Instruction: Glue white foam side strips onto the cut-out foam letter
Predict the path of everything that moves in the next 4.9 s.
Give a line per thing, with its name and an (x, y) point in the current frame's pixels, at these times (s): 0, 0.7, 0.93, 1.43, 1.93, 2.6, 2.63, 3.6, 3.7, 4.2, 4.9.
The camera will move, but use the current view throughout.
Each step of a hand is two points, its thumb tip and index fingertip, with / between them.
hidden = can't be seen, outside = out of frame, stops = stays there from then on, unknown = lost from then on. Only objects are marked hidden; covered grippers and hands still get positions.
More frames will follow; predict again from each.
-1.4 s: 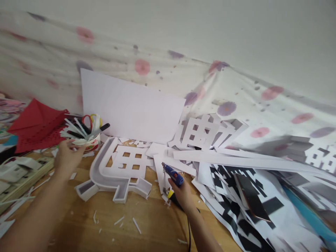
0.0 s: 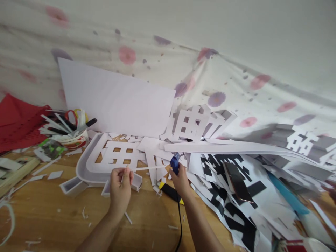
blue hot glue gun: (175, 164) (174, 166) (174, 166) (173, 165) (177, 163) (177, 176) (177, 176) (175, 181) (175, 181) (175, 181) (177, 179)
small white foam piece: (125, 176) (133, 179) (133, 185) (148, 202) (147, 184) (143, 187) (143, 187) (145, 178) stops
white hot glue stick: (149, 168) (153, 170) (154, 171) (163, 180) (196, 176) (205, 183) (206, 183) (209, 186) (209, 186) (209, 186) (212, 188)
left hand: (130, 166)/(126, 171) (139, 169)/(135, 175) (141, 178)/(137, 180) (154, 193)/(156, 195) (150, 178)/(154, 178) (145, 170)/(145, 178) (144, 170)/(145, 177) (145, 179)/(144, 177) (145, 179)/(144, 177) (146, 179)/(145, 177) (144, 177)/(141, 174)
right hand: (171, 170)/(174, 163) (171, 172)/(173, 166) (171, 173)/(174, 165) (171, 172)/(174, 164) (174, 168)/(171, 169) (174, 181)/(169, 189) (173, 182)/(169, 190) unknown

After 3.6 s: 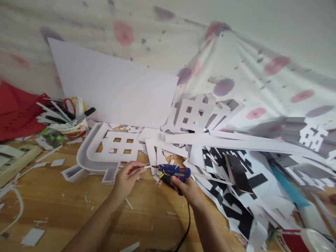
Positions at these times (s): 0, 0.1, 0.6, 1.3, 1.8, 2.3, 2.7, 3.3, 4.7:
blue hot glue gun: (175, 171) (175, 171) (175, 172) (177, 170) (175, 170) (172, 171) (171, 174) (170, 178) (174, 169)
left hand: (144, 169)/(143, 167) (144, 169)/(143, 167) (145, 169)/(144, 167) (143, 167)/(140, 163) (145, 167)/(143, 163) (145, 168)/(143, 164) (146, 167)/(144, 163) (145, 166)/(142, 162) (144, 170)/(142, 154)

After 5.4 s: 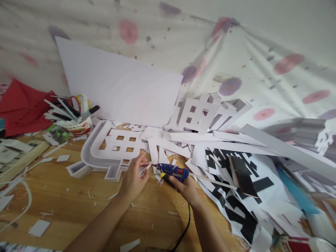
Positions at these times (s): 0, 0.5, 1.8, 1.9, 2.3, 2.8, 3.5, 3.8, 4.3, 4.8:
blue hot glue gun: (174, 172) (173, 173) (187, 165) (186, 165) (188, 169) stops
small white foam piece: (145, 168) (146, 168) (146, 163) (146, 164) (145, 165) (147, 169) (150, 163) (155, 160) (161, 156) (153, 166)
white foam letter with partial side walls: (112, 148) (112, 148) (112, 148) (112, 148) (112, 148) (112, 148) (111, 146) (109, 143) (110, 143) (137, 145)
left hand: (146, 169)/(145, 154) (145, 169)/(146, 155) (145, 166)/(139, 151) (145, 166)/(139, 151) (144, 167)/(139, 151) (145, 174)/(147, 157) (120, 168)/(128, 160) (118, 160)/(121, 155) (117, 158)/(117, 149) (131, 168)/(144, 167)
right hand: (169, 176)/(167, 173) (167, 179)/(166, 178) (182, 167)/(185, 167) (183, 167)/(185, 167) (183, 182)/(191, 177) (154, 174)/(146, 164) (152, 164)/(149, 163) (160, 161)/(158, 160) (166, 158)/(165, 157) (158, 166)/(157, 164)

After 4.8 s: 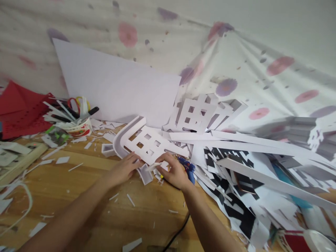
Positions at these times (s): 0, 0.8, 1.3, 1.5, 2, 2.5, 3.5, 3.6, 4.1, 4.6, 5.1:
small white foam piece: (154, 166) (143, 173) (143, 173) (142, 173) (143, 172) (143, 171) (142, 172) (142, 171) (148, 175) stops
left hand: (132, 169)/(144, 167) (142, 172)/(143, 168) (142, 172)/(143, 168) (143, 172)/(143, 168) (143, 172)/(143, 168) (143, 172)/(143, 168) (144, 172)/(144, 169) (144, 172)/(144, 169) (143, 169)/(146, 164) (138, 186)/(143, 175) (144, 187)/(142, 189)
right hand: (159, 165)/(157, 164) (150, 178)/(142, 180) (149, 183)/(144, 185) (149, 184)/(144, 186) (149, 184)/(144, 186) (149, 184)/(145, 187) (148, 185)/(145, 188) (148, 185)/(145, 188) (162, 175)/(165, 182) (159, 181)/(159, 184) (151, 184)/(150, 183)

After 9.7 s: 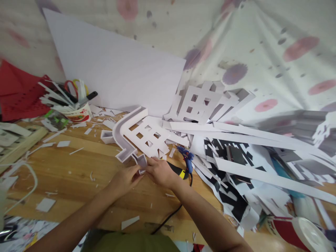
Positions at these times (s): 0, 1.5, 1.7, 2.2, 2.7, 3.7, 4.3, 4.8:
left hand: (141, 174)/(142, 173) (143, 173)/(142, 177) (143, 172)/(142, 176) (143, 174)/(144, 160) (131, 168)/(129, 171) (147, 168)/(140, 180) stops
right hand: (146, 171)/(145, 172) (150, 171)/(151, 174) (150, 171)/(151, 174) (150, 173)/(149, 174) (156, 171)/(155, 174) (148, 172)/(149, 172) stops

